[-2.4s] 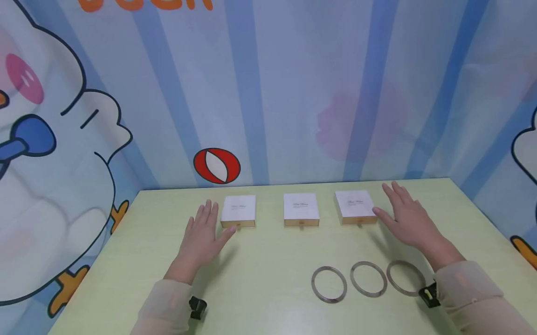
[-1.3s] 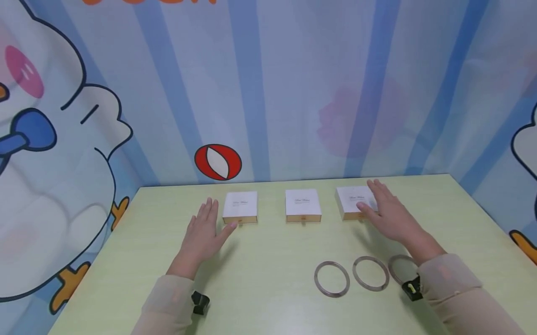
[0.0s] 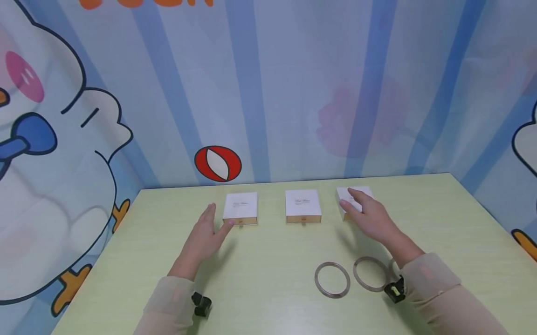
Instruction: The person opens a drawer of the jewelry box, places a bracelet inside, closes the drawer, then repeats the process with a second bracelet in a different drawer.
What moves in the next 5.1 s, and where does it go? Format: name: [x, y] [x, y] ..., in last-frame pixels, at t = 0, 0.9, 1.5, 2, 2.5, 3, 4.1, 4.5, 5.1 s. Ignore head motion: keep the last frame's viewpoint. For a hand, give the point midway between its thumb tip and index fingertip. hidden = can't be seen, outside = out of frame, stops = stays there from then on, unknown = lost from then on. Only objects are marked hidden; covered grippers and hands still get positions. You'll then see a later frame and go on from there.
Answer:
right hand: [339, 192] [324, 193] [313, 196] [307, 198] [301, 200] [297, 201] [287, 203] [282, 204] [277, 205]

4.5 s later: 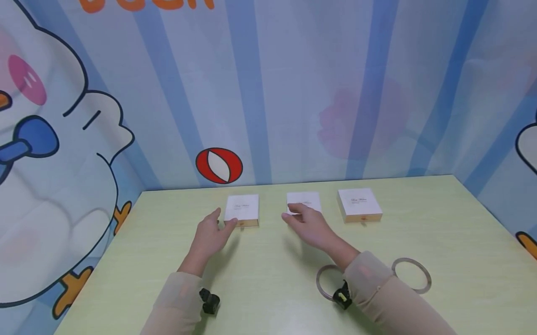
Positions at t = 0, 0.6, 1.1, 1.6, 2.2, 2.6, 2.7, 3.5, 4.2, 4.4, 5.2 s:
white jewelry box with sliding drawer: [243, 209] [243, 209] [243, 209] [243, 209] [243, 209] [243, 209] [243, 209] [243, 209] [244, 214] [246, 216] [247, 220]
right hand: [283, 206] [278, 207] [275, 208] [271, 211] [265, 211] [262, 211] [262, 210] [257, 211] [259, 213] [260, 215] [263, 216]

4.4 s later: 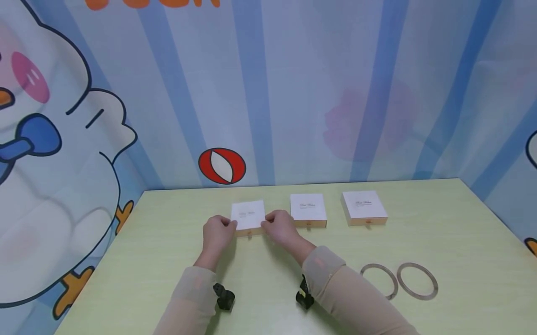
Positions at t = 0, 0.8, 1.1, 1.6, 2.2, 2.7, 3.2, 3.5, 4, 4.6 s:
white jewelry box with sliding drawer: [248, 217] [250, 221] [251, 222] [251, 224] [253, 226] [253, 227] [253, 229] [253, 230] [255, 232] [256, 236]
left hand: [235, 218] [237, 218] [239, 218] [240, 220] [241, 222] [241, 222] [241, 223] [240, 221] [243, 219] [246, 223]
right hand: [263, 217] [266, 218] [267, 219] [267, 221] [268, 222] [269, 223] stops

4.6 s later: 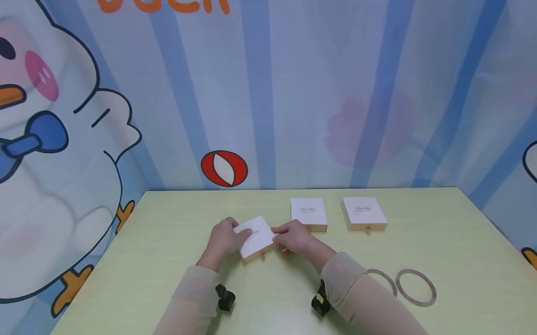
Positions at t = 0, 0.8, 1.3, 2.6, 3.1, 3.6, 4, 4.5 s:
right hand: [271, 230] [271, 230] [275, 236] [264, 253] stops

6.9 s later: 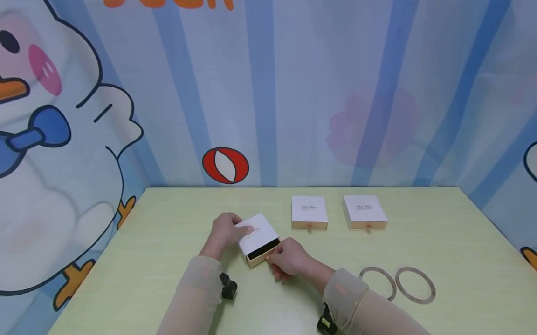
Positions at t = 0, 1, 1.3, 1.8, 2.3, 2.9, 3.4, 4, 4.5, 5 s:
right hand: [270, 257] [271, 259] [271, 260] [272, 260] [272, 261] [273, 262] [273, 264] [274, 265] stops

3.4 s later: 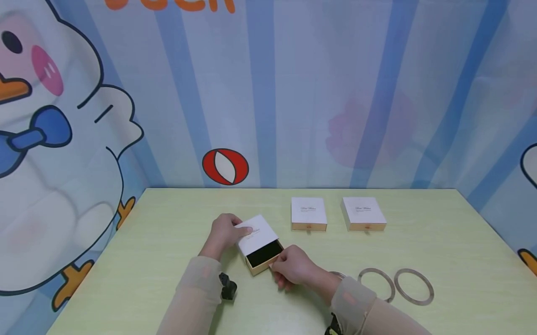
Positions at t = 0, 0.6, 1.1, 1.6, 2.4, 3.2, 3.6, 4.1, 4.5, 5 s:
right hand: [272, 264] [273, 266] [274, 267] [275, 269] [276, 271] [276, 272] [277, 272] stops

